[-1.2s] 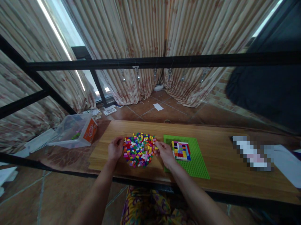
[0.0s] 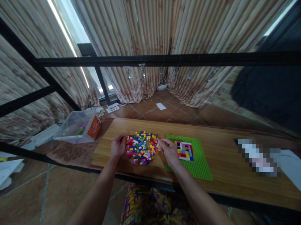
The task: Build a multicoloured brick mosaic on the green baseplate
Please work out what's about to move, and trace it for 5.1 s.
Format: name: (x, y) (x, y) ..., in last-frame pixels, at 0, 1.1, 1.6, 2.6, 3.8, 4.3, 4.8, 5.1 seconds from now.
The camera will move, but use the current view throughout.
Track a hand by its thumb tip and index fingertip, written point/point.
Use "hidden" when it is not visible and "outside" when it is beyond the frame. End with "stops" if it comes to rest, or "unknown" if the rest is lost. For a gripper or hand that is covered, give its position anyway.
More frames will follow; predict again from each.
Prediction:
small green brick: (159, 141) (197, 153) (187, 149) (187, 149) (186, 149) (186, 149) (186, 149) hidden
small yellow brick: hidden hidden hidden hidden hidden (158, 147) (190, 157) (189, 152)
right hand: (159, 140)/(158, 141) (197, 152)/(194, 152) (189, 149)/(185, 149) (189, 148)/(189, 149) (153, 150)/(149, 149) (159, 151)/(156, 150) (192, 157)/(190, 156) (189, 152)/(185, 149)

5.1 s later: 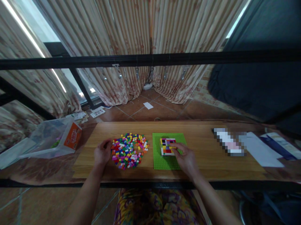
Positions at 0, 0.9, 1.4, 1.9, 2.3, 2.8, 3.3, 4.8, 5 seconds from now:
small white brick: hidden hidden hidden hidden hidden hidden (146, 146) (173, 152) (175, 152)
right hand: (173, 148)/(170, 146) (172, 147)/(169, 145) (172, 148)/(170, 146) (174, 144)/(176, 138) (172, 144)/(174, 139) (169, 147)/(169, 142) (149, 147)/(145, 146) (175, 153)/(172, 151) (176, 152)/(172, 151)

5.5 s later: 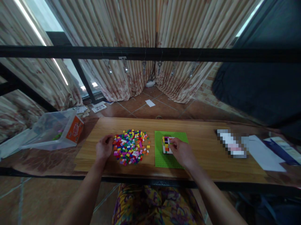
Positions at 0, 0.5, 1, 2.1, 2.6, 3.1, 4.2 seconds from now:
right hand: (171, 145)/(169, 145) (171, 145)/(168, 146) (176, 141)/(180, 137) (178, 144)/(183, 138) (152, 154)/(148, 152) (141, 147)/(142, 146) (166, 151)/(165, 148)

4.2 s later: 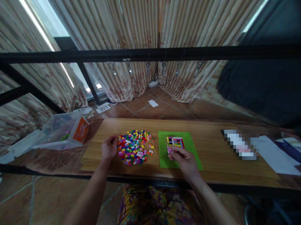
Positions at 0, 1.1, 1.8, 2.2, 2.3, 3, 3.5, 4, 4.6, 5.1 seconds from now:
small pink brick: (169, 150) (181, 147) (179, 145) (179, 145) hidden hidden hidden hidden hidden hidden
right hand: (171, 151)/(169, 148) (182, 147)/(179, 146) (181, 145)/(179, 144) (179, 145)/(179, 144) (181, 145)/(180, 144) (160, 156)/(156, 154) (150, 147)/(147, 147) (130, 143)/(128, 143) (129, 143)/(130, 142) (134, 143)/(133, 145)

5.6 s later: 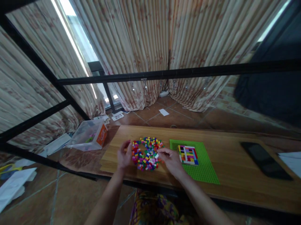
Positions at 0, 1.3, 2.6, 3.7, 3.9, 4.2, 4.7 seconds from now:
small white brick: (158, 154) (199, 160) (191, 154) hidden hidden hidden hidden
dark green brick: hidden hidden hidden hidden hidden (182, 189) (175, 179)
left hand: (132, 144)/(132, 141) (194, 222)/(192, 224) (190, 219)/outside (190, 215)/(189, 221) (189, 210)/(189, 216) (183, 189)/(185, 188) (174, 179)/(176, 175)
right hand: (158, 153)/(156, 152) (201, 160)/(195, 158) (192, 156)/(188, 156) (191, 153)/(191, 150) (191, 153)/(192, 150) (195, 155)/(195, 151) (183, 192)/(178, 189)

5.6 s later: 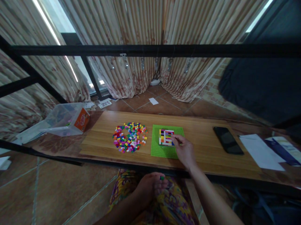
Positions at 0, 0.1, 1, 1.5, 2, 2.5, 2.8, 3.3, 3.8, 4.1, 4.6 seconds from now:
dark green brick: (162, 178) (162, 178) (160, 178) (160, 178) (159, 174) (155, 167) (156, 167) (167, 155) (167, 141) stops
left hand: (160, 176)/(163, 176) (161, 177)/(163, 177) (159, 177)/(161, 178) (159, 178)/(161, 178) (158, 174)/(159, 172) (155, 166)/(154, 168) (155, 167)/(155, 168) (159, 171)/(157, 172) (158, 173)/(157, 174) stops
right hand: (172, 138)/(169, 138) (170, 137)/(168, 137) (167, 135)/(166, 135) (169, 136)/(167, 134) (169, 137)/(166, 134) (158, 167)/(153, 164) (157, 168)/(155, 165) (168, 156)/(165, 155) (168, 142)/(165, 142) stops

